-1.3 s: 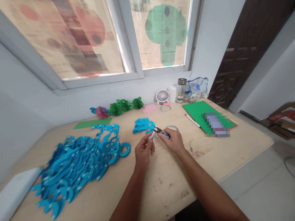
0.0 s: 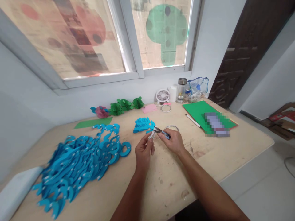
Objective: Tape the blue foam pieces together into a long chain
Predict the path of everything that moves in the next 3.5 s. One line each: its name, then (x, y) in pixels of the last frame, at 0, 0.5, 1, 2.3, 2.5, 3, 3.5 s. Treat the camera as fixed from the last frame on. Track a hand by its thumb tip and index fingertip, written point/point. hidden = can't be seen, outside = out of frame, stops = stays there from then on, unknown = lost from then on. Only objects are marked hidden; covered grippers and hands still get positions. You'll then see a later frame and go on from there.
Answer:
right hand: (159, 134)/(161, 138) (160, 133)/(162, 138) (164, 127)/(163, 137) (158, 134)/(160, 139) stops

